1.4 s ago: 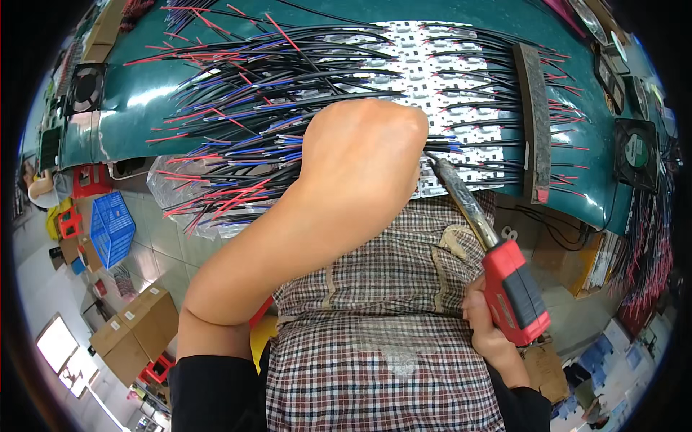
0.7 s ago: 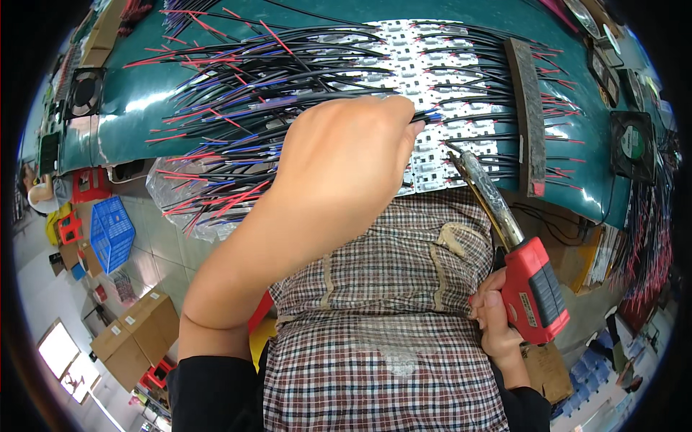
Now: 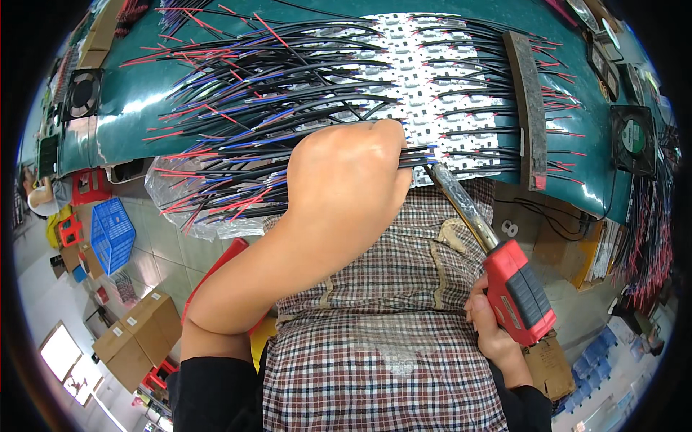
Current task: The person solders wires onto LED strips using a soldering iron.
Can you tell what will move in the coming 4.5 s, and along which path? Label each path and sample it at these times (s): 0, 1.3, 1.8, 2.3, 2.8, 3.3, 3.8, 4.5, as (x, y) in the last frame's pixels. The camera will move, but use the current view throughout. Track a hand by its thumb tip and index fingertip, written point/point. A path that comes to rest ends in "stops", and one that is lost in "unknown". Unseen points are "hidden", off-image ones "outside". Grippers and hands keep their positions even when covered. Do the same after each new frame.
red soldering gun: (510, 276) (509, 277) (504, 275) (516, 280) (526, 285) (519, 293) (507, 281) (508, 287)
small bunch of blue-tipped black wires: (412, 157) (416, 153) (423, 160) (426, 153) (416, 132) (410, 175) (416, 176) (423, 179)
left hand: (394, 164)/(386, 154) (393, 162)/(386, 148) (398, 166)/(392, 155) (398, 160)/(390, 150) (402, 150)/(390, 141) (399, 177)/(392, 174) stops
right hand: (469, 300)/(472, 289) (463, 303)/(466, 288) (460, 299)/(465, 289) (467, 303)/(469, 296) (482, 301)/(484, 302) (474, 313)/(475, 300) (463, 309)/(466, 299) (467, 309)/(472, 298)

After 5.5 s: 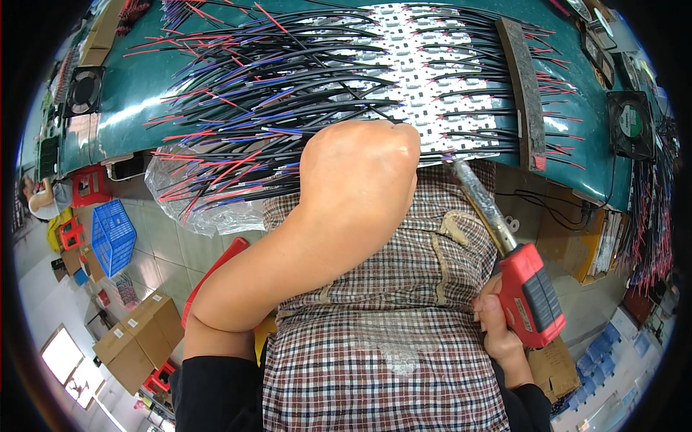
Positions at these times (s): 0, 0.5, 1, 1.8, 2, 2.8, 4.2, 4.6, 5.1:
red soldering gun: (526, 280) (589, 247) (526, 74) (596, 113) (605, 121) (556, 101) (538, 85) (573, 117) (569, 114)
small bunch of blue-tipped black wires: (428, 159) (430, 133) hidden hidden hidden (289, 114) hidden hidden hidden
left hand: (402, 164)/(390, 160) (420, 140)/(412, 133) (446, 163)/(433, 98) (430, 150)/(416, 118) (433, 134)/(424, 117) (336, 101)/(318, 100) (454, 163)/(461, 132) (416, 149)/(424, 90) (428, 133)/(428, 97)
right hand: (476, 302)/(477, 294) (549, 254)/(548, 244) (502, 111)/(544, 85) (573, 117)/(610, 128) (581, 122)/(614, 134) (538, 113)/(573, 106) (527, 115)/(558, 95) (535, 115)/(579, 117) (533, 112)/(579, 116)

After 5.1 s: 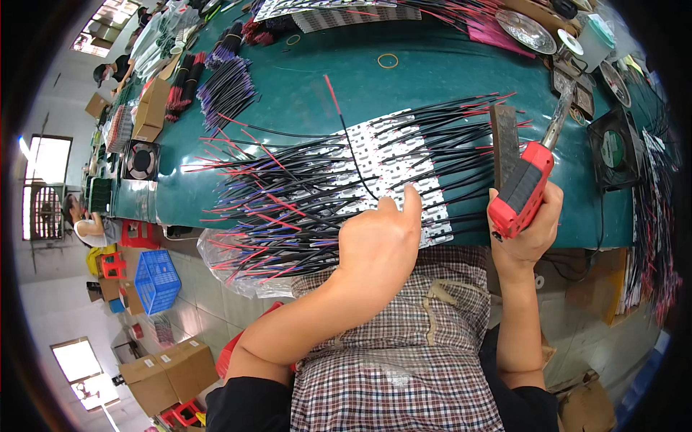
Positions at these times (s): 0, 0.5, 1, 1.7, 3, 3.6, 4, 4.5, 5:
red soldering gun: (526, 179) (529, 180) (523, 179) (519, 181) (512, 170) (516, 165) (517, 172) (507, 163) (498, 160)
small bunch of blue-tipped black wires: hidden (404, 226) hidden hidden hidden hidden (372, 167) (329, 174) (178, 185)
left hand: (401, 226)/(398, 197) (397, 237)/(371, 190) (405, 192)/(395, 154) (401, 179)/(392, 148) (401, 168)/(379, 143) (377, 164)/(355, 130) (364, 174)/(345, 137) (325, 177)/(307, 145) (183, 186)/(173, 169)
right hand: (493, 188)/(533, 179) (495, 188)/(536, 179) (492, 189)/(531, 179) (490, 190)/(529, 178) (504, 195)/(524, 167) (504, 192)/(526, 167) (495, 193)/(525, 170) (497, 195)/(517, 167) (490, 196)/(514, 162)

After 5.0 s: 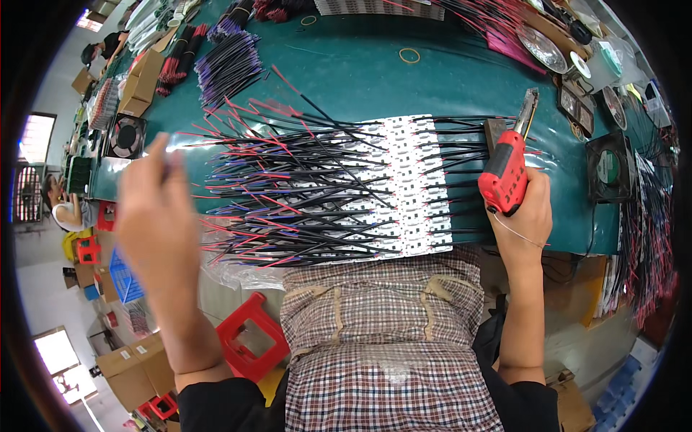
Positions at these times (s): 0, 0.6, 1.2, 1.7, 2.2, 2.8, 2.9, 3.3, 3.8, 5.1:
red soldering gun: (506, 164) (561, 234) (515, 238) (500, 219) (488, 210) (478, 209) (483, 208) (490, 211) (483, 218) (503, 235)
small bunch of blue-tipped black wires: (171, 162) (290, 134) (379, 127) (382, 122) (389, 120) (396, 117) (397, 116) (393, 111) (397, 119) hidden
left hand: (176, 164)/(166, 143) (382, 119)/(370, 117) (377, 127)/(368, 124) (378, 129)/(366, 124) (381, 128)/(366, 123) (376, 126)/(367, 124) (376, 126)/(368, 124) (374, 126)/(366, 123) (376, 129)/(368, 127) (378, 134)/(370, 133)
right hand: (494, 198)/(522, 168) (516, 265)/(535, 235) (467, 275)/(480, 240) (458, 252)/(465, 225) (448, 239)/(451, 240) (442, 236)/(446, 239) (446, 238)/(449, 237) (449, 243)/(454, 234) (439, 252)/(441, 244) (462, 266)/(466, 240)

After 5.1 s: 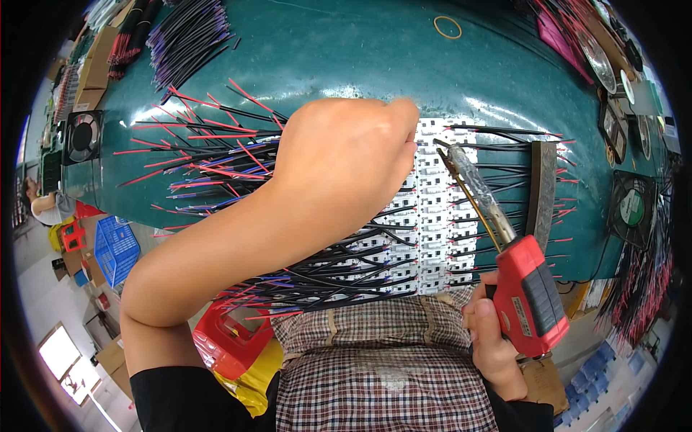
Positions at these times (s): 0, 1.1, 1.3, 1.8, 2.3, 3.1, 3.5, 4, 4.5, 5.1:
red soldering gun: (526, 279) (513, 267) (519, 269) (511, 268) (527, 276) (533, 275) (519, 276) (516, 279) (519, 289) (528, 295)
thick bunch of blue-tipped black wires: hidden hidden hidden hidden hidden (208, 47) (218, 62) (119, 100) (127, 124) (72, 144)
left hand: (403, 140)/(392, 138) (407, 150)/(391, 151) (406, 149)/(390, 150) (396, 145)/(392, 139) (399, 153)/(393, 149) (198, 69)/(193, 44) (215, 79)/(204, 61) (123, 86)/(130, 78) (119, 106)/(129, 96) (111, 126)/(111, 112)
right hand: (478, 304)/(486, 274) (461, 295)/(465, 282) (475, 293)/(477, 278) (470, 291)/(471, 288) (476, 296)/(475, 297) (498, 292)/(492, 300) (480, 294)/(478, 301) (475, 296)/(476, 299) (477, 306)/(478, 307) (485, 309)/(480, 314)

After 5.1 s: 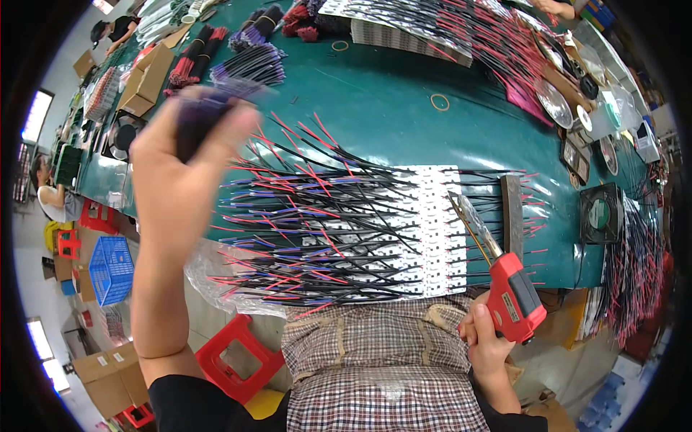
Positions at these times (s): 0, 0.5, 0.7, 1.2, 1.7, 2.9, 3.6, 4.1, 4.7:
red soldering gun: (511, 287) (510, 299) (498, 295) (489, 287) (489, 286) (494, 292) (513, 293) (501, 307) (490, 303)
thick bunch of blue-tipped black wires: (205, 117) (417, 187) (410, 195) (417, 192) (426, 192) (429, 191) (419, 162) (414, 203) (425, 210)
left hand: (253, 120)/(242, 113) (410, 200)/(395, 188) (406, 205)/(389, 193) (407, 204)/(392, 192) (405, 204)/(393, 194) (404, 203)/(396, 192) (417, 175)/(402, 163) (406, 214)/(394, 202) (410, 219)/(397, 209)
right hand: (479, 304)/(476, 311) (476, 315)/(474, 317) (465, 317)/(467, 302) (457, 310)/(457, 307) (456, 307)/(455, 310) (458, 312)/(458, 319) (477, 312)/(475, 313) (465, 329)/(467, 310) (451, 329)/(453, 317)

